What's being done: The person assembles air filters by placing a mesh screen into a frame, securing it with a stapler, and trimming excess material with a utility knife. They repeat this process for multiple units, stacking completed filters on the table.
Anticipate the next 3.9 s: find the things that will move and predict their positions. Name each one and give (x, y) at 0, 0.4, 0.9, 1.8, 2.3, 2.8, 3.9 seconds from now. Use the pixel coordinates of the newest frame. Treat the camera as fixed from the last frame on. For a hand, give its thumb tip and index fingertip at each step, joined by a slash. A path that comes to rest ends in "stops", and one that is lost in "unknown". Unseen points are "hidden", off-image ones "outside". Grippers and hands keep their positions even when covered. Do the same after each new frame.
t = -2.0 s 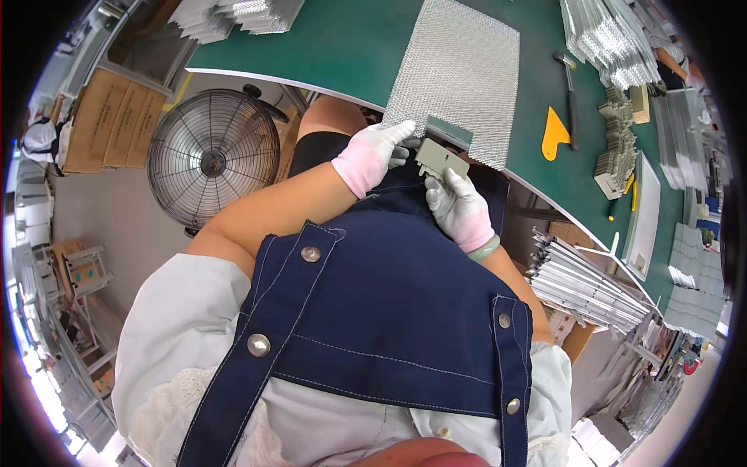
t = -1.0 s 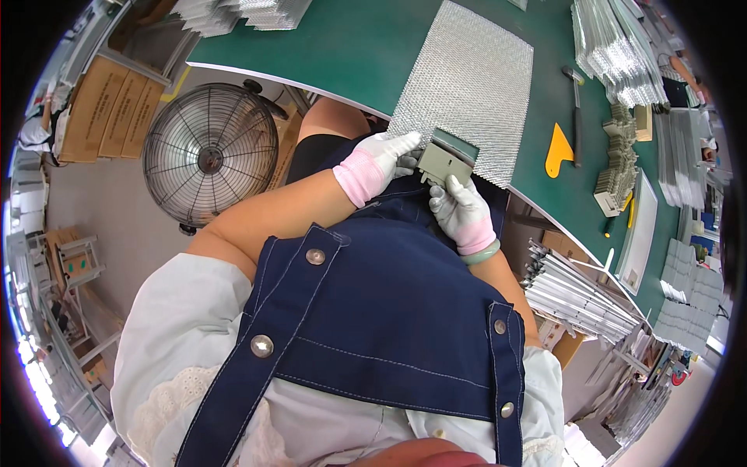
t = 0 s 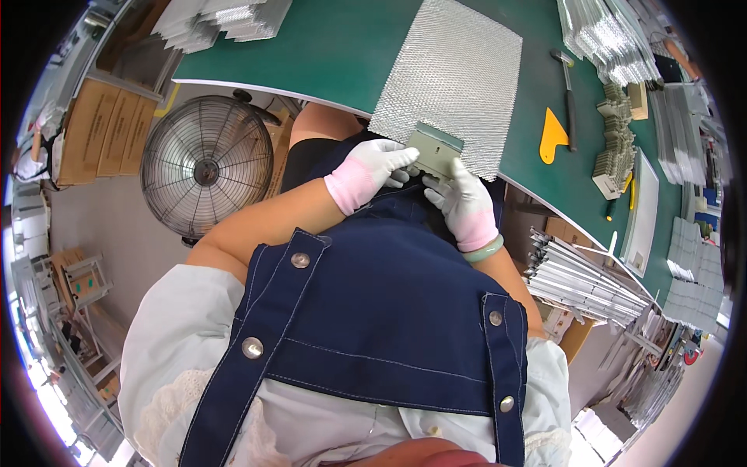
silver mesh sheet: (453, 84) (451, 79) (461, 84) (468, 89) (470, 104) (488, 93) (474, 92)
grey-green plastic latch: (433, 153) (433, 156) (437, 152) (455, 162) (450, 178) (459, 154) (455, 149)
left hand: (415, 153)/(415, 162) (408, 148)/(413, 157) (428, 112)/(412, 97) (451, 130)/(470, 106) (449, 143)/(470, 121) (426, 157)/(476, 139) (336, 12)/(374, 57)
right hand: (457, 162)/(441, 160) (481, 162)/(460, 155) (451, 176)/(424, 190) (462, 160)/(436, 166) (451, 176)/(431, 178) (511, 267)/(510, 260) (587, 292)/(575, 257)

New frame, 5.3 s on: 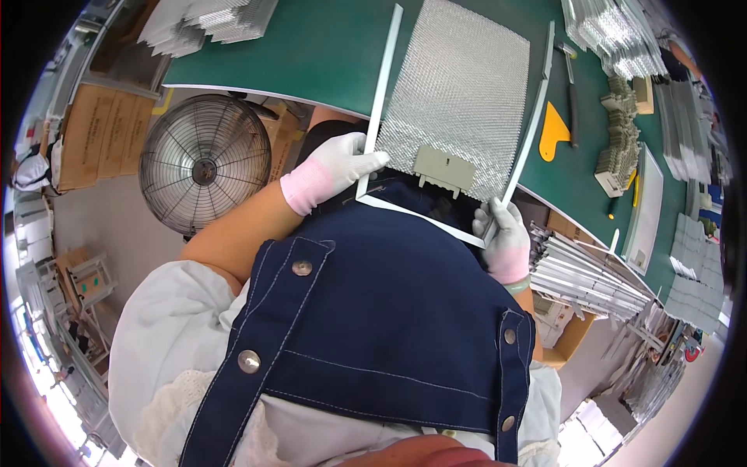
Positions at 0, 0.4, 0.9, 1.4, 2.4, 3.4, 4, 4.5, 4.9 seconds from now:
silver mesh sheet: (458, 96) (458, 96) (458, 96) (450, 116) (449, 119) (450, 126) (448, 124) (451, 120) (445, 118)
grey-green plastic latch: (445, 168) (445, 168) (445, 168) (423, 174) (425, 184) (430, 191) (426, 193) (434, 199) (423, 209)
aluminium frame strip: (423, 218) (412, 200) (411, 197) (419, 187) (423, 190) (423, 191) (417, 195) (415, 210) (419, 218)
left hand: (384, 157)/(379, 160) (378, 132)/(382, 138) (374, 131)/(385, 125) (385, 126)/(385, 122) (397, 150)/(407, 145) (395, 137)/(406, 138) (394, 151)/(407, 150) (381, 148)/(393, 146) (387, 128)/(399, 127)
right hand: (496, 201)/(492, 200) (487, 180)/(485, 173) (483, 184)/(479, 172) (483, 183)/(474, 169) (485, 172)/(475, 165) (480, 192)/(467, 188) (470, 193)/(457, 192) (496, 186)/(482, 183) (500, 183)/(487, 177)

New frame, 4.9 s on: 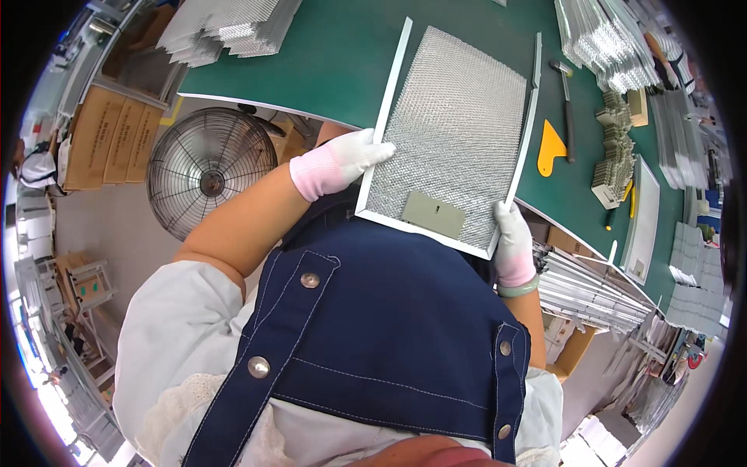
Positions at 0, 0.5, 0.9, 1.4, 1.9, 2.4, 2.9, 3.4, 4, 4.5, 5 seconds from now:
silver mesh sheet: (451, 135) (467, 127) (470, 117) (522, 117) (447, 193) (441, 190) (446, 183) (439, 189) (433, 193) (427, 175) (416, 186)
grey-green plastic latch: (433, 215) (434, 219) (435, 224) (552, 252) (551, 277) (548, 267) (553, 261) (551, 261) (544, 261) (541, 256) (531, 259)
aluminium frame strip: (424, 232) (421, 237) (430, 243) (554, 268) (563, 288) (556, 286) (565, 277) (557, 281) (547, 287) (544, 281) (536, 282)
left hand: (395, 145)/(406, 145) (410, 116)/(415, 118) (407, 132)/(420, 113) (467, 203)/(462, 185) (547, 128)/(587, 102) (520, 168)/(510, 128) (515, 149)/(504, 122) (475, 134)/(465, 91) (472, 129)/(457, 94) (455, 100)/(437, 83) (434, 105)/(414, 81)
right hand: (501, 198)/(489, 193) (510, 199)/(500, 184) (526, 180)/(518, 173) (615, 169)/(597, 135) (554, 170)/(541, 152) (546, 166)/(562, 174) (562, 167)/(562, 169) (548, 160)/(560, 166) (511, 139)/(534, 150) (495, 120)/(512, 123) (474, 118)/(500, 127)

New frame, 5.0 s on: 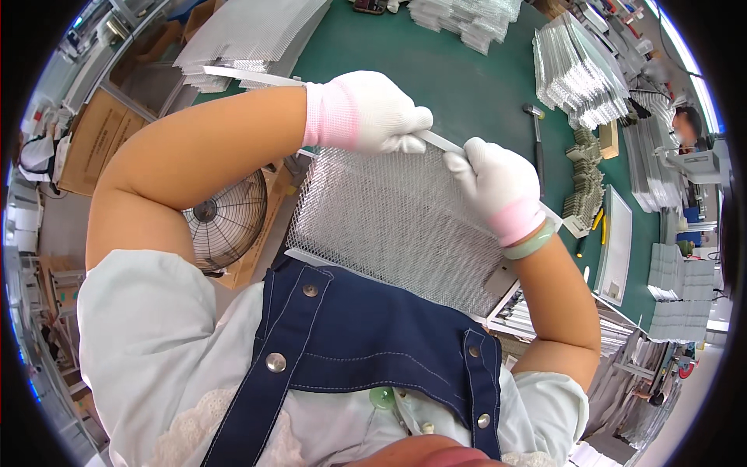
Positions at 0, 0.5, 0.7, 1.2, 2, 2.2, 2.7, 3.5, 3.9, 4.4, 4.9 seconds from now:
silver mesh sheet: (397, 219) (400, 218) (398, 223) (410, 207) (410, 223) (411, 222) (412, 218) (453, 206) (491, 148) (407, 155) (379, 208)
grey-green plastic latch: (501, 280) (507, 277) (498, 281) (501, 286) (506, 289) (509, 283) (511, 270) (510, 288) (494, 233) (290, 182) (300, 179)
aluminium frame strip: (505, 299) (509, 300) (503, 304) (503, 304) (507, 310) (509, 308) (515, 290) (521, 298) (492, 254) (266, 185) (276, 189)
left hand: (415, 149)/(399, 128) (417, 147)/(404, 141) (411, 142)/(410, 119) (392, 123)/(390, 128) (437, 140)/(428, 128) (433, 138)/(424, 128) (402, 126)/(397, 120) (371, 252)/(367, 244) (444, 99)/(444, 88) (415, 103)/(404, 87) (419, 159)/(398, 136)
right hand: (448, 160)/(471, 167) (438, 153)/(443, 154) (441, 149)/(454, 152) (473, 148)/(474, 153) (476, 161)/(491, 172) (472, 160)/(491, 179) (472, 167)/(472, 173) (559, 200)/(531, 215) (566, 180)/(548, 174) (425, 275)/(408, 267) (430, 142)/(449, 148)

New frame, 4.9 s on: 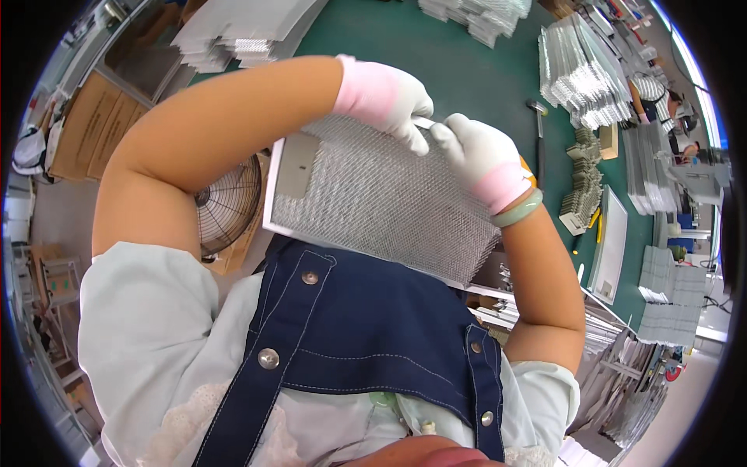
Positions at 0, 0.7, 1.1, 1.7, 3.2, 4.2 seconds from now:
silver mesh sheet: (379, 196) (383, 207) (380, 208) (381, 208) (523, 86) (449, 144)
grey-green plastic latch: (298, 165) (293, 178) (289, 185) (284, 187) (461, 146) (482, 224)
aluminium frame strip: (273, 175) (272, 191) (269, 197) (266, 196) (456, 154) (487, 253)
yellow plastic scraper: (528, 173) (528, 173) (528, 173) (528, 173) (528, 173) (507, 192)
left hand: (423, 147)/(401, 123) (410, 145)/(392, 134) (434, 157)/(419, 148) (430, 154)/(415, 145) (489, 66)/(480, 63) (431, 228)/(458, 199)
right hand: (434, 131)/(452, 137) (447, 156)/(467, 160) (458, 162)/(470, 164) (474, 167)/(488, 170) (536, 153)/(552, 144) (502, 216)/(509, 201)

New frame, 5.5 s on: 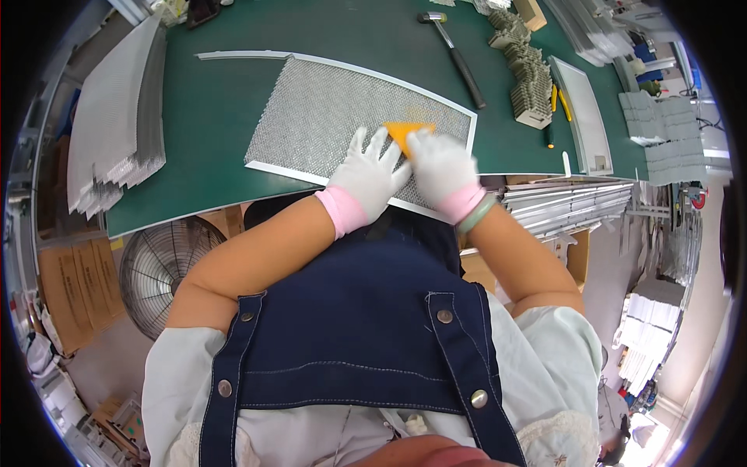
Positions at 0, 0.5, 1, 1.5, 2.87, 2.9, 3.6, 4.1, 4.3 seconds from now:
silver mesh sheet: (344, 119) (341, 142) outside (422, 227) outside outside outside (399, 137) (401, 131)
grey-green plastic latch: (439, 179) (439, 179) (353, 110) (364, 128) (347, 116) (347, 114) (345, 125) (374, 247) (378, 241)
aluminium frame strip: (472, 140) (443, 210) (337, 137) (354, 126) (345, 133) (345, 130) (334, 154) (387, 273) (391, 267)
yellow plastic scraper: (407, 134) (428, 65) stops
left hand: (384, 187)/(411, 156) (335, 222)/(315, 229) (308, 57)/(310, 42) (312, 148)/(317, 132) outside outside outside (364, 38)/(368, 33) (345, 11)/outside
right hand: (422, 157)/(418, 143) (394, 96)/(407, 81) (449, 68)/(447, 52) (416, 131)/(401, 119) outside outside outside (479, 64)/(461, 31) (484, 63)/(468, 33)

